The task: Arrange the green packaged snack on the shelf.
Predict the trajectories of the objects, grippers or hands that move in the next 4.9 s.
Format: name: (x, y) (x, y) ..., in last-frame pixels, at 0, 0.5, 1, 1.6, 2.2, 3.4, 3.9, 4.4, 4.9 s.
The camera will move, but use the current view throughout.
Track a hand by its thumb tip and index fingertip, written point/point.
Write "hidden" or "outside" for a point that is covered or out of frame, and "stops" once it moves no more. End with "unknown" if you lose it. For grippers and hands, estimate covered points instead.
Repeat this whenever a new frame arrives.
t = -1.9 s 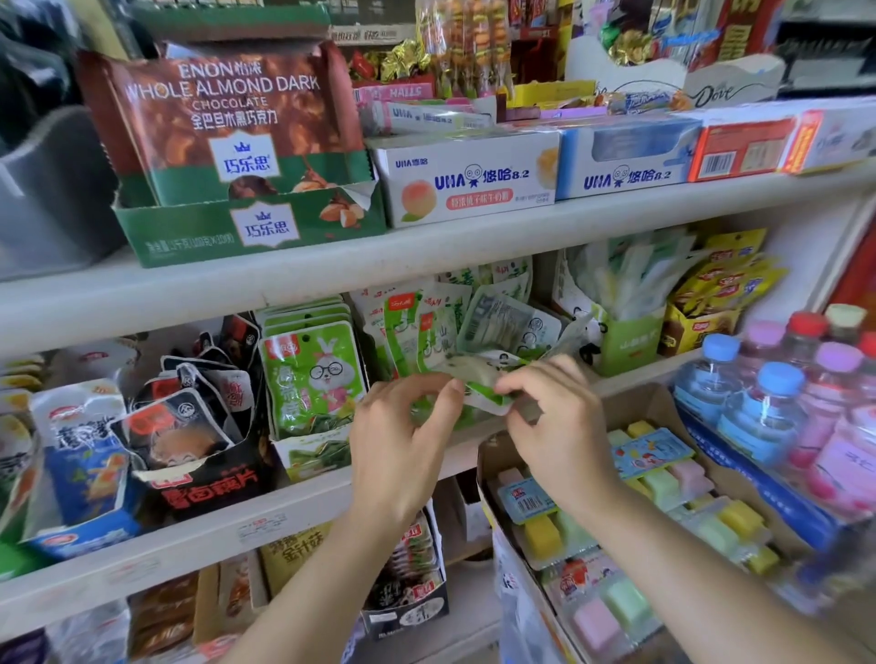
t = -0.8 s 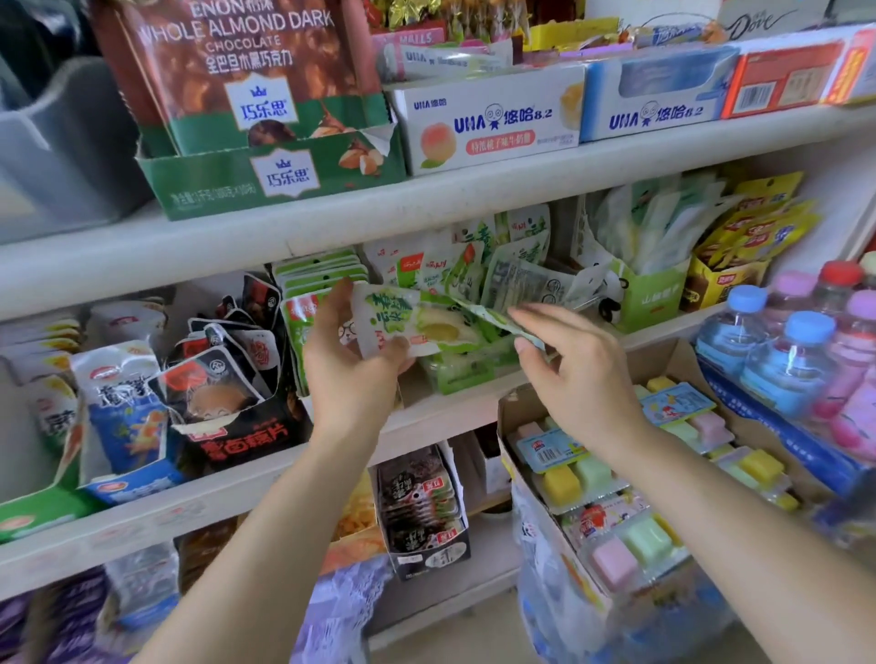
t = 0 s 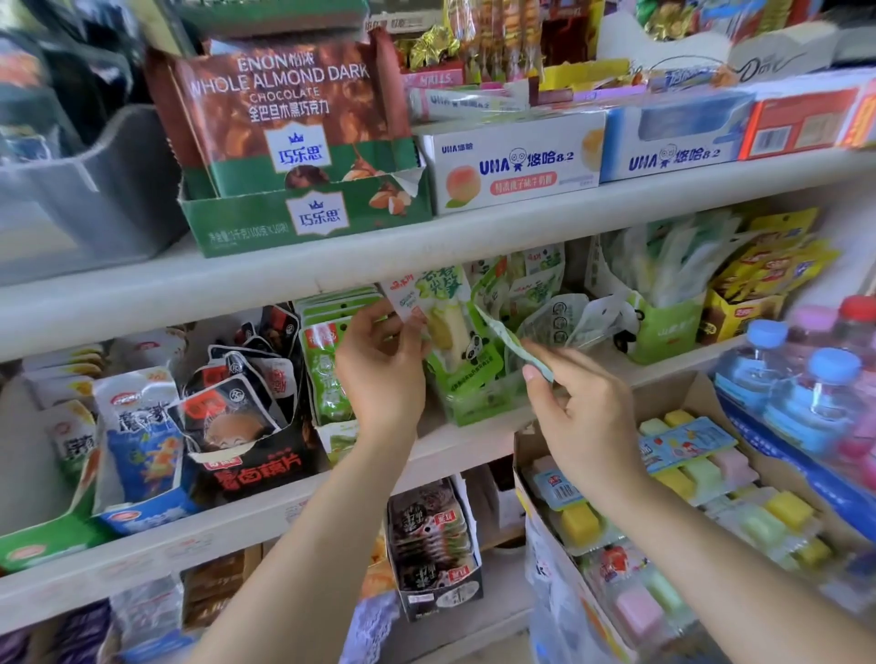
green and white bamboo shoot snack packet: (512, 342) (466, 346) (489, 332) stops
white and green snack packet: (441, 318) (430, 327) (450, 302) stops
green bamboo shoot packets with panda print: (572, 323) (572, 323) (572, 323) (582, 329) (663, 290) (671, 331) (641, 357) (586, 303) (563, 299)
left hand: (413, 319)/(400, 306) (433, 345)/(417, 306) (488, 393)/(480, 384) (513, 384)/(510, 341) (538, 334)/(521, 321) (634, 398)/(626, 384) (632, 360)/(593, 341) (566, 290)/(523, 273) (569, 333)/(537, 309)
right hand: (536, 368)/(525, 336) (482, 384)/(460, 364) (563, 375)/(541, 358) (593, 312)/(597, 313) (647, 304)/(645, 297) (629, 347)/(645, 311) (627, 344)/(635, 318) (618, 350)/(617, 310) (589, 382)/(585, 346)

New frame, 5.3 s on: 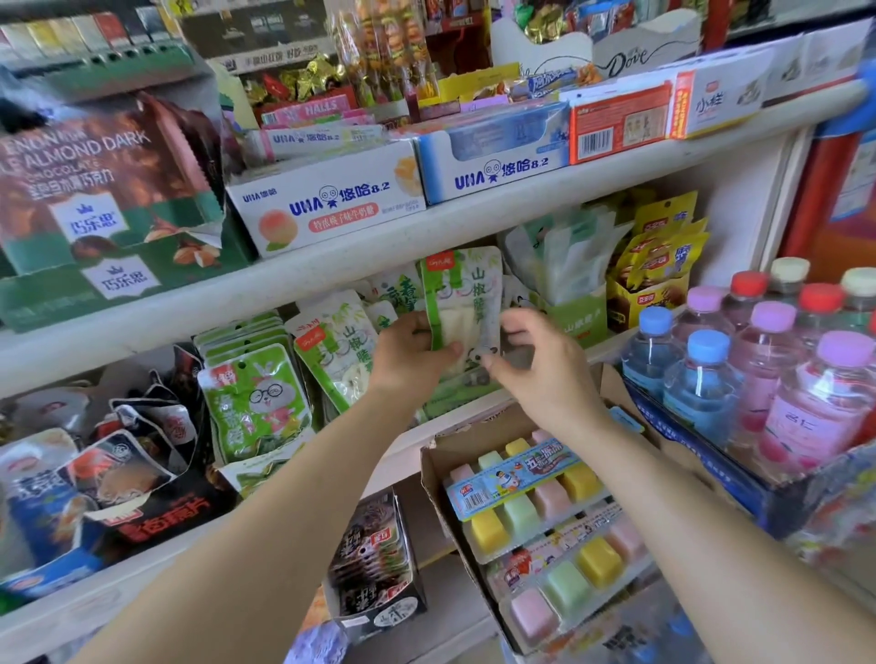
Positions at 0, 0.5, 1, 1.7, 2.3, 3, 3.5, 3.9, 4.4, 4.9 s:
green and white bamboo shoot snack packet: (342, 356) (342, 356) (342, 356) (342, 356) (349, 387) (369, 383) (357, 371) (330, 380) (321, 372) (306, 376)
green bamboo shoot packets with panda print: (463, 318) (472, 319) (452, 323) (440, 321) (454, 318) stops
left hand: (459, 346)/(445, 332) (469, 362)/(455, 329) (435, 412)/(416, 392) (358, 382)/(342, 324) (354, 366)/(364, 335) (344, 348)/(350, 348) (340, 349)/(319, 310) (345, 400)/(324, 356) (364, 389)/(332, 335) (382, 394)/(355, 342)
right hand: (482, 359)/(496, 319) (483, 319)/(506, 299) (481, 321)/(480, 296) (422, 357)/(407, 322) (415, 356)/(408, 341) (421, 339)/(415, 342) (417, 343)/(418, 334) (413, 353)/(402, 310) (411, 358)/(411, 312) (425, 361)/(443, 350)

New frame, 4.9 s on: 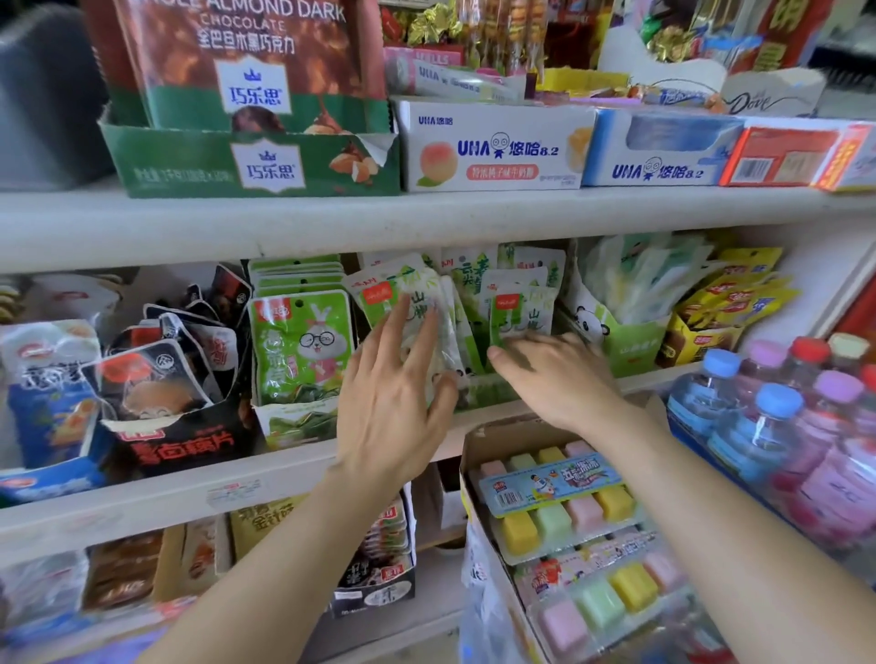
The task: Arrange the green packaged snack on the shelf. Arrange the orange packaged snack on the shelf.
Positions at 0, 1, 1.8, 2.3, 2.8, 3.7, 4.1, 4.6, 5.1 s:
green and white bamboo shoot snack packet: (422, 329) (408, 335) (421, 349) (424, 355) (423, 365) (417, 347) (427, 351) stops
left hand: (446, 368)/(427, 309) (440, 380)/(408, 326) (371, 302)/(350, 261) (388, 317)/(391, 305) (387, 325)/(381, 318) (376, 332)/(364, 288) (322, 430)/(333, 398) outside/(190, 635) outside
right hand: (492, 345)/(499, 339) (445, 374)/(471, 322) (452, 347)/(455, 344) (440, 321)/(442, 273) (443, 332)/(439, 322) (420, 359)/(414, 321) (405, 356)/(412, 323) (305, 532)/(302, 480) outside/(11, 648)

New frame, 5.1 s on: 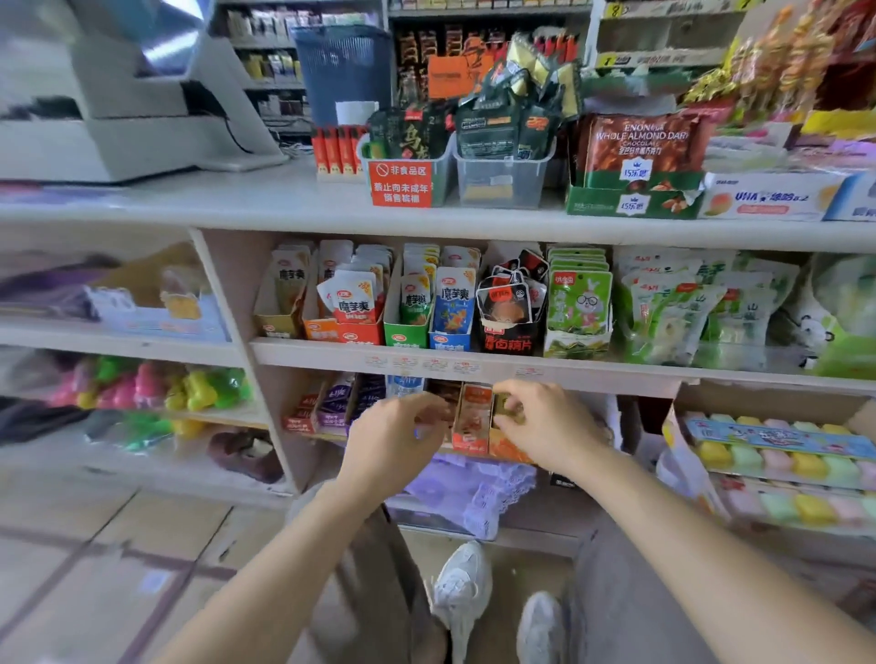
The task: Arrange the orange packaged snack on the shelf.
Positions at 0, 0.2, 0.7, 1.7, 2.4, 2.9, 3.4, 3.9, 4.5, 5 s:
orange-red and white konjac snack packets: (349, 298) (349, 298) (349, 298) (379, 299) (358, 299) (359, 297) (364, 297) stops
left hand: (440, 421)/(448, 405) (411, 399)/(412, 384) (337, 340)/(335, 329) (356, 299)/(346, 276) (345, 289)/(331, 276) (347, 284)/(331, 266) (349, 284)/(339, 272) (345, 283)/(344, 258) (386, 305)/(344, 268) (379, 297)/(338, 261)
right hand: (496, 410)/(491, 383) (468, 406)/(465, 380) (400, 363)/(399, 332) (371, 305)/(396, 262) (383, 318)/(380, 282) (407, 333)/(394, 322) (379, 297)/(387, 277) (379, 282)/(385, 289) (401, 273)/(396, 280) (410, 276)/(405, 268)

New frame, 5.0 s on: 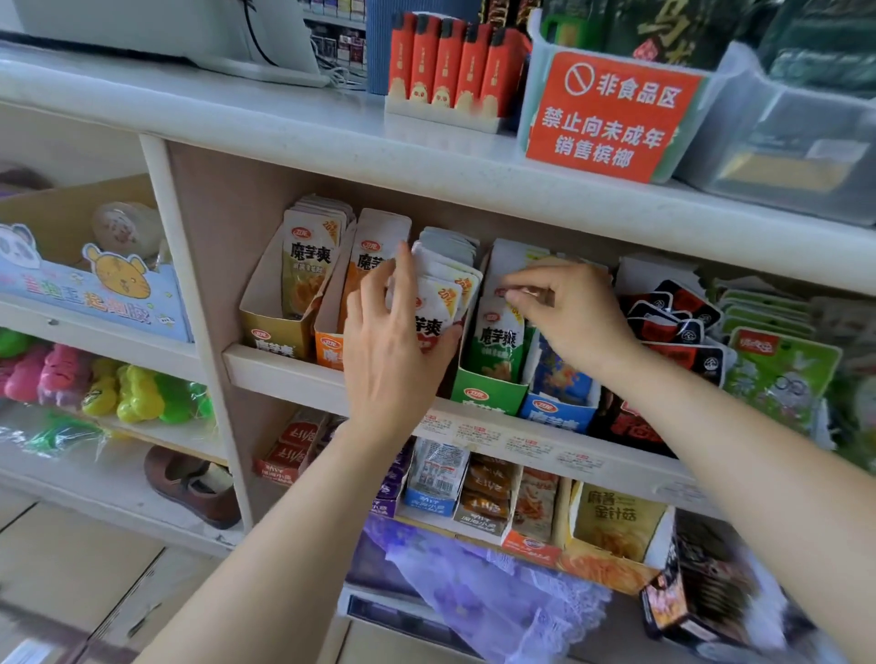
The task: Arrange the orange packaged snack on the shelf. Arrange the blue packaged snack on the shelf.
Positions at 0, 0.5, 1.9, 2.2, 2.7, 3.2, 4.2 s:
orange-red and white konjac snack packets: (433, 308) (416, 320) stops
blue cardboard snack display box: (428, 500) hidden (433, 511) (418, 556) (409, 568) (402, 577) (394, 608)
small blue and silver snack packets: (437, 468) (437, 468) (437, 468) (437, 468) (424, 513) (415, 542) (401, 549)
left hand: (453, 319)/(397, 248) (553, 405)/(558, 386) (413, 537)/(428, 478) (394, 579)/(410, 545) (410, 539)/(395, 541) (390, 517)/(423, 538) (390, 566)/(399, 553)
right hand: (509, 294)/(501, 279) (581, 323)/(574, 288) (447, 541)/(436, 491) (448, 566)/(425, 541) (444, 515)/(479, 454) (435, 563)/(436, 536) (434, 506)/(433, 481)

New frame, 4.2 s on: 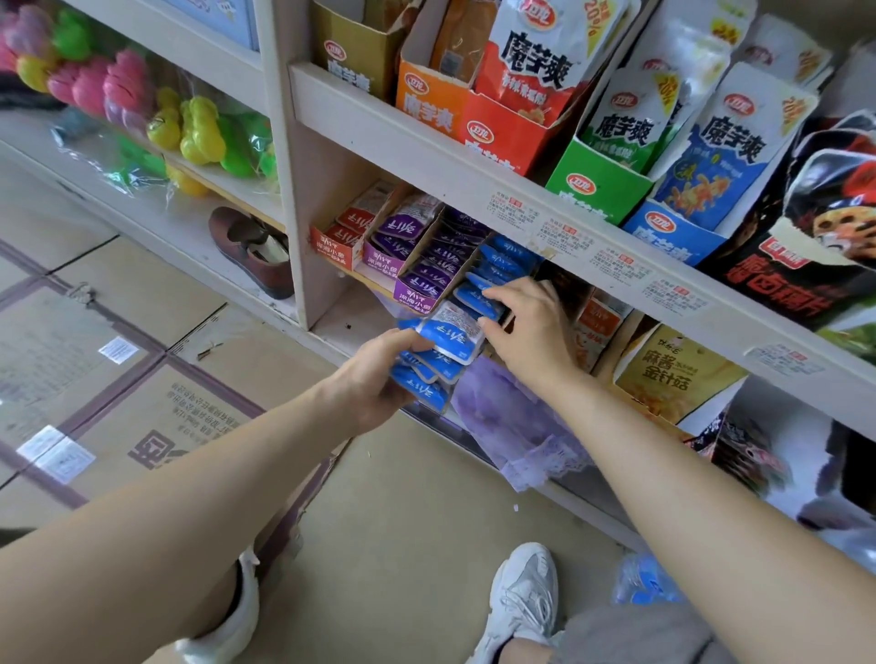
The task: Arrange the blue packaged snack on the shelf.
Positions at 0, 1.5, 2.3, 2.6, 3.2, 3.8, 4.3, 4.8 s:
blue cardboard snack display box: (424, 386) (426, 376) (433, 354) (437, 359) (452, 375) stops
small blue and silver snack packets: (442, 342) (461, 353) (473, 338) (476, 324) (490, 322) (485, 316) (494, 304) (491, 340)
left hand: (430, 351)/(438, 347) (440, 317)/(439, 337) (437, 319)/(444, 332) (430, 317)/(434, 345) (454, 346)/(445, 364) (455, 345)/(445, 358) (452, 348)/(449, 365) (447, 331)/(452, 354)
right hand: (483, 317)/(488, 294) (509, 332)/(491, 301) (458, 360)/(465, 326) (476, 327)/(482, 309) (492, 311)/(511, 294) (464, 378)/(468, 341) (486, 344)/(478, 327) (506, 343)/(509, 321)

